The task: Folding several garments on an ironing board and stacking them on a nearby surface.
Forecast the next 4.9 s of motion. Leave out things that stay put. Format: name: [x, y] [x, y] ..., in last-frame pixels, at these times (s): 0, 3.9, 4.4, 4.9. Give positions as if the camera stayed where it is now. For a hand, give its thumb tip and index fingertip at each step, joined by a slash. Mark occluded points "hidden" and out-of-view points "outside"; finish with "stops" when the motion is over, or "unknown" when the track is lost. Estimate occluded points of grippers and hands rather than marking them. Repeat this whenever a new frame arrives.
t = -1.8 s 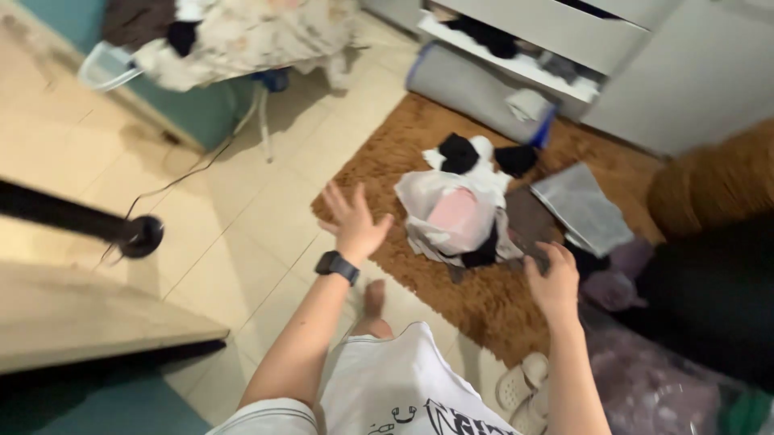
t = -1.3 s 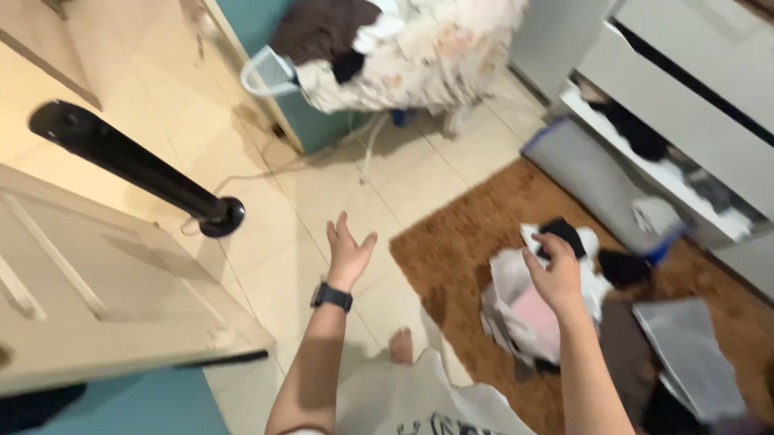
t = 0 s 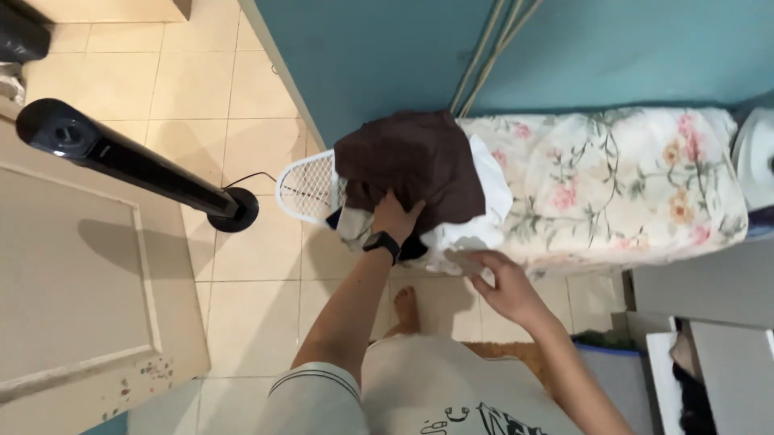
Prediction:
dark brown garment: [411, 167] outside outside outside
left hand: [419, 200]/[386, 183] outside outside outside

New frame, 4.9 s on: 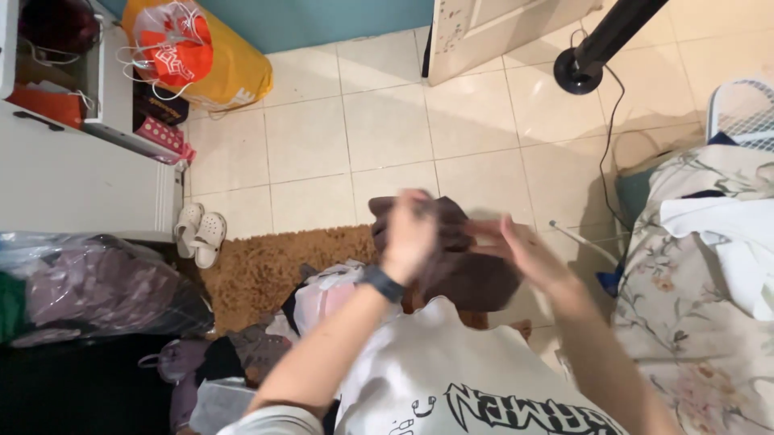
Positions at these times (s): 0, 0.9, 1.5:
dark brown garment: [460, 256] [416, 200] [435, 223]
left hand: [426, 213]/[423, 196] [363, 156]/[403, 121] [384, 174]/[388, 172]
right hand: [503, 224]/[480, 227] [434, 247]/[445, 236] [515, 242]/[526, 226]

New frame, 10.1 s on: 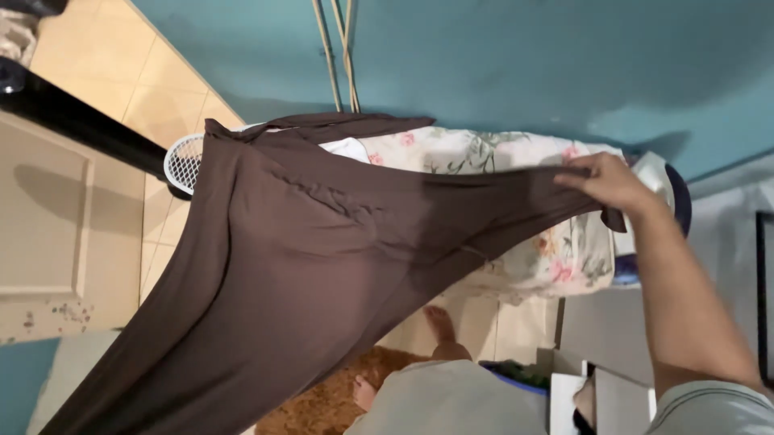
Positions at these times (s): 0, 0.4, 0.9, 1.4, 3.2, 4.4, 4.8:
dark brown garment: [317, 260] [339, 242] [340, 238] [323, 249] [320, 159] hidden [367, 153]
left hand: [339, 416]/[335, 412] [356, 383]/[352, 382] outside [241, 382]/[231, 361] [233, 170]/[203, 157] [360, 198]/[357, 192] [246, 253]/[298, 214]
right hand: [562, 180]/[569, 179] [573, 160]/[574, 150] [398, 252]/[388, 244] [292, 403]/[278, 355] unknown

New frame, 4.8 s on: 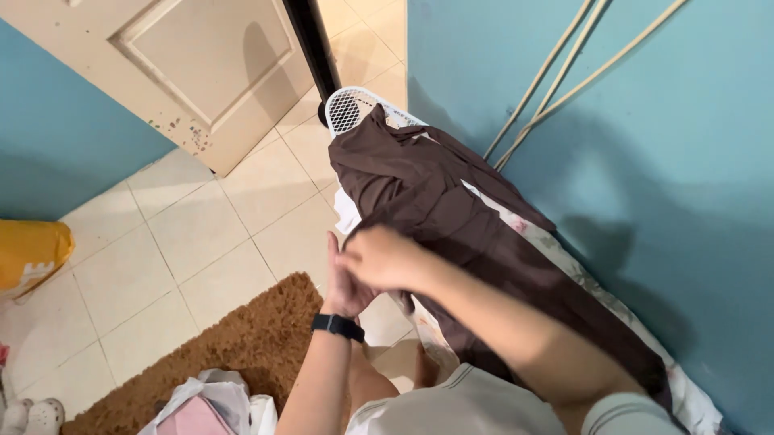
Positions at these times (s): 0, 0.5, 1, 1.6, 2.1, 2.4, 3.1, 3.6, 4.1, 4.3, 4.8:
dark brown garment: [478, 242] [470, 252] [460, 241] [480, 240] [482, 252] [475, 257] [456, 241] [457, 240] [455, 223] [459, 233] [506, 278]
left hand: [326, 232]/[386, 234] [368, 230]/[376, 235] [319, 217]/[327, 224] [438, 224]/[418, 193] [423, 223]/[423, 216] [419, 224]/[414, 214] [412, 236]/[400, 236] [356, 164]/[353, 176] [350, 120]/[366, 116] [380, 167]/[389, 151] [492, 306]/[497, 290]
right hand: [342, 255]/[360, 272] [356, 318]/[378, 326] [481, 333]/[483, 314] [556, 178]/[565, 169] [426, 247]/[432, 248] [413, 287]/[410, 266] [466, 235]/[474, 210] [441, 252]/[469, 228] [418, 254]/[442, 232] [456, 261]/[471, 247] [517, 297]/[523, 286]

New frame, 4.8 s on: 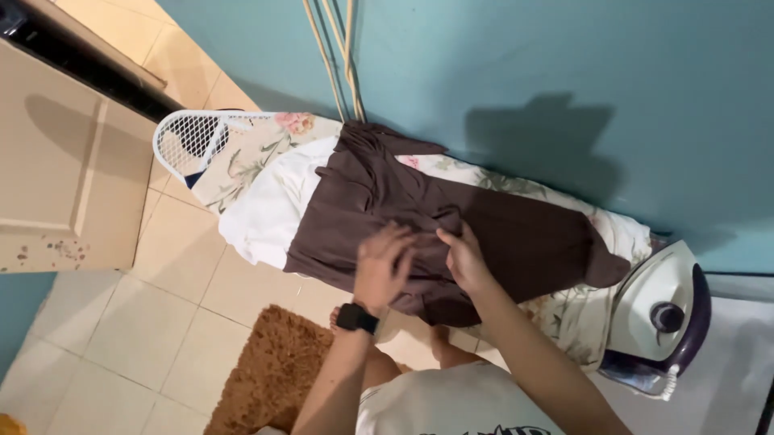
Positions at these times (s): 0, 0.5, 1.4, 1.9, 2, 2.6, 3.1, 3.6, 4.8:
dark brown garment: [423, 224] [432, 229] [367, 234] [342, 229] [341, 228] [364, 215] [466, 257] [485, 246] [490, 252]
left hand: [419, 262]/[417, 243] [493, 327]/[476, 271] [389, 285]/[388, 281] [308, 251]/[305, 245] [305, 250]/[305, 239] [316, 228]/[295, 232] [448, 295]/[447, 285] [424, 220]/[411, 237] [501, 280]/[475, 262]
right hand: [444, 233]/[446, 217] [567, 254]/[587, 216] [400, 174]/[388, 166] [342, 156]/[325, 139] [371, 185]/[355, 167] [384, 238]/[414, 222] [499, 252]/[499, 225] [461, 275]/[466, 236] [531, 280]/[531, 265]

